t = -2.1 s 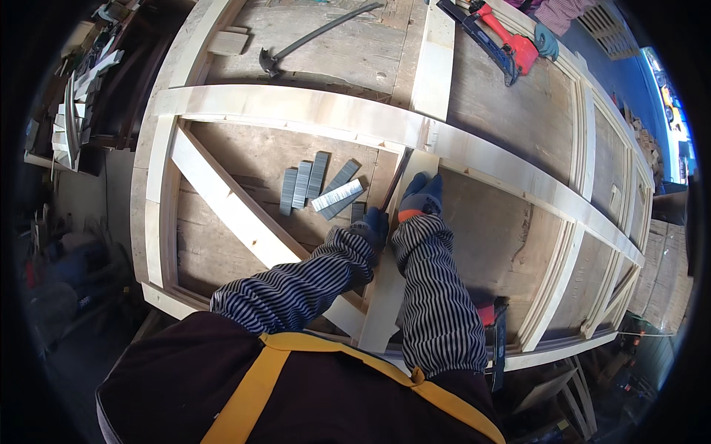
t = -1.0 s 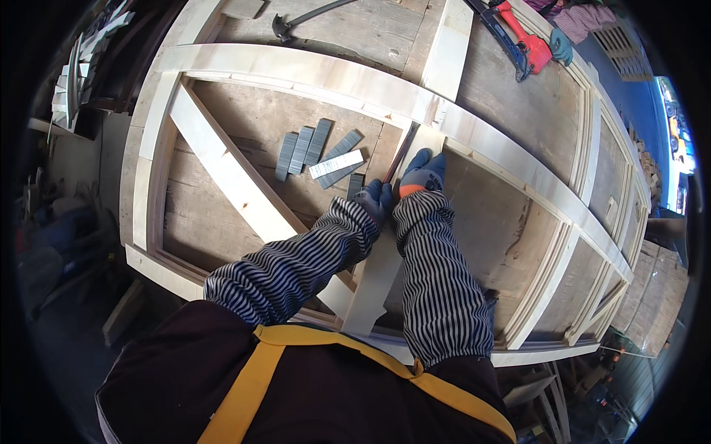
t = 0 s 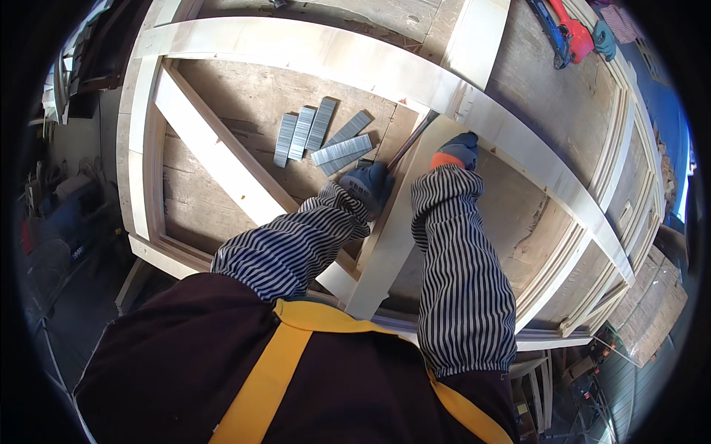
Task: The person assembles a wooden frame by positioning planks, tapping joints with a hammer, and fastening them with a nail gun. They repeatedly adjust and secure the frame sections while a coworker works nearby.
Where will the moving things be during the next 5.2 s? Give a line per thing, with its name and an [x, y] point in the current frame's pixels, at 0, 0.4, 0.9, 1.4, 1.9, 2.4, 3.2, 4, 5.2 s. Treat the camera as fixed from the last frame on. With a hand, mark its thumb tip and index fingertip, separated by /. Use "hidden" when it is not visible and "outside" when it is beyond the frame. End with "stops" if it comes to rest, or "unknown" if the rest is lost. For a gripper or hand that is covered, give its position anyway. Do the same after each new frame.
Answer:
red metal pry bar: [402, 151] [406, 148] [366, 185] [451, 195] [438, 184] [441, 177] [439, 196] [463, 190] [441, 189]
short pale wooden cross plank: [400, 219] [401, 220] [407, 252] [407, 252] [402, 240] [402, 237] [400, 235] [405, 235] [404, 230]
left hand: [390, 179]/[382, 172] [391, 177]/[387, 165] [360, 205]/[367, 212] [440, 211]/[442, 198] [419, 206]/[426, 179] [419, 209]/[426, 181] [418, 213]/[427, 184] [418, 212]/[428, 183] [422, 217]/[430, 186]
right hand: [457, 122]/[466, 131] [455, 119]/[465, 128] [455, 161]/[454, 153] [422, 250]/[427, 230] [429, 227]/[426, 214] [437, 223]/[432, 212] [428, 250]/[429, 233] [455, 219]/[445, 207] [427, 240]/[429, 224]

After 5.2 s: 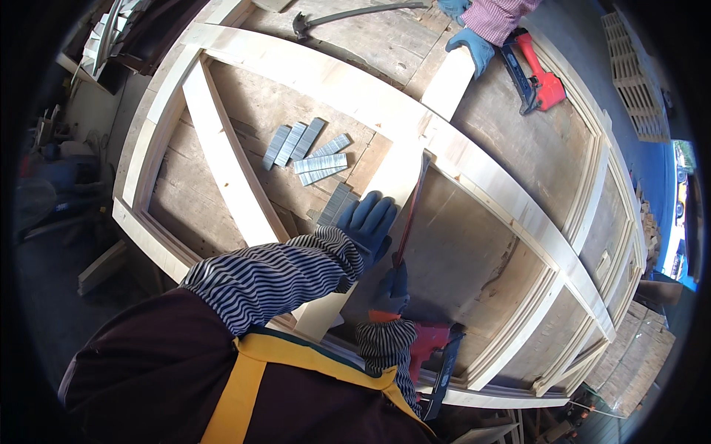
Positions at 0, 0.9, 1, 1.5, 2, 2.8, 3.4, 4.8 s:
red metal pry bar: [408, 222] [401, 223] [403, 217] [404, 217] [430, 207] [478, 215] [464, 214] [413, 240]
right hand: [389, 271]/[393, 255] [415, 257]/[408, 244] [416, 258]/[411, 243] [387, 275]/[391, 259] [419, 244]/[421, 229] [468, 230]/[467, 219] [454, 231]/[446, 223] [412, 263]/[414, 250]

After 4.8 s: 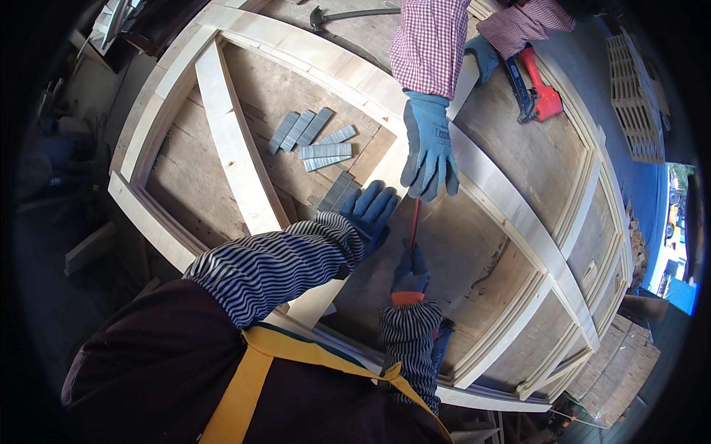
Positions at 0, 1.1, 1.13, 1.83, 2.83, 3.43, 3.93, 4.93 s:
red metal pry bar: [414, 225] [426, 228] [426, 230] [420, 227] [220, 20] stops
left hand: [382, 229]/[393, 197] [377, 228]/[390, 195] [377, 229]/[391, 194] [376, 229]/[387, 198] [208, 217]/[199, 190] [203, 226]/[199, 209] [202, 225]/[200, 212] [202, 228]/[200, 215]
right hand: [405, 255]/[406, 243] [402, 245]/[403, 243] [402, 243]/[402, 244] [400, 245]/[398, 244] [354, 215]/[387, 205] [350, 213]/[385, 203] unknown

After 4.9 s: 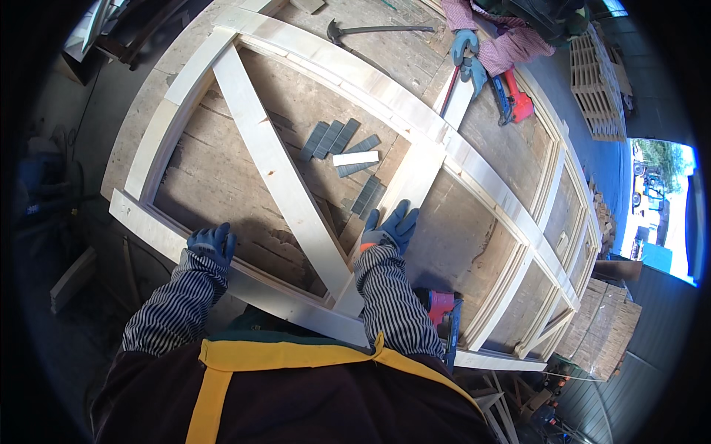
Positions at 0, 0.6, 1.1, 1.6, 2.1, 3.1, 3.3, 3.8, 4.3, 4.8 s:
left hand: [231, 238]/[224, 225] [230, 238]/[225, 225] [232, 238]/[224, 226] [231, 239]/[224, 228] [234, 239]/[225, 227] [227, 235]/[222, 225] [225, 228]/[220, 221] [226, 228]/[220, 222] [247, 246]/[240, 233] [292, 306]/[290, 280]

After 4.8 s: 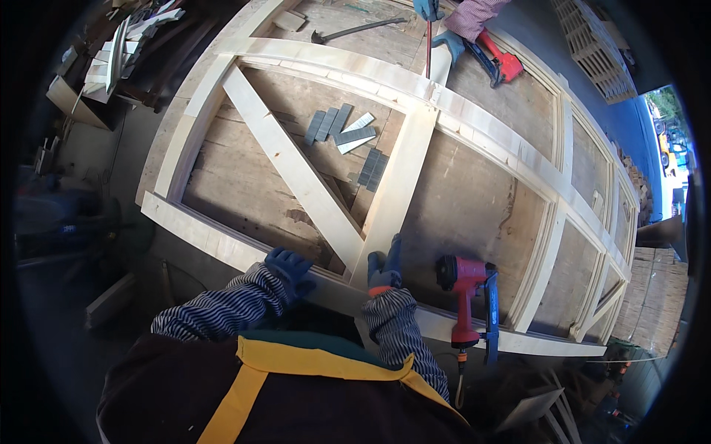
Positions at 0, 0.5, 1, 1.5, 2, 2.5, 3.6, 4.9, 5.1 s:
red pneumatic nail gun: [469, 289] [470, 284] [471, 274] [419, 311] [419, 312] [403, 309] [401, 327] [372, 373] [367, 356]
left hand: [313, 288]/[309, 263] [327, 306]/[341, 265] [340, 310]/[353, 267] [347, 313]/[362, 270] [351, 316]/[366, 275] [349, 311]/[365, 272] [341, 297]/[359, 269] [333, 295]/[361, 265] [337, 296]/[365, 265]
right hand: [372, 255]/[398, 236] [451, 291]/[475, 281] [463, 291]/[482, 280] [400, 318]/[401, 318] [407, 312]/[402, 317] [397, 305]/[391, 315] [385, 325]/[382, 321] [357, 380]/[358, 372] [349, 368]/[354, 355]

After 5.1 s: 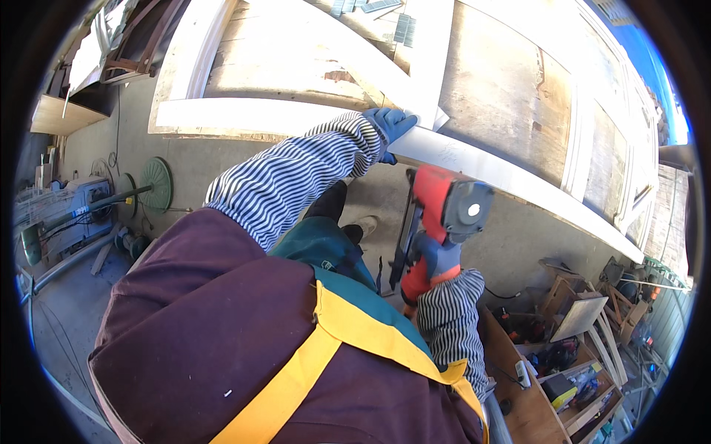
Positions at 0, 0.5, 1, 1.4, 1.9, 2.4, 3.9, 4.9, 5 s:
red pneumatic nail gun: [438, 220] [444, 215] [446, 224] [444, 220] [444, 230] [447, 226] [486, 180] [470, 151] [468, 151]
right hand: [420, 240]/[422, 224] [425, 236]/[427, 218] [426, 239]/[427, 226] [422, 238]/[424, 225] [419, 245]/[423, 229] [424, 242]/[421, 245] [470, 184]/[466, 184] [450, 154]/[448, 158] [451, 155]/[448, 158]

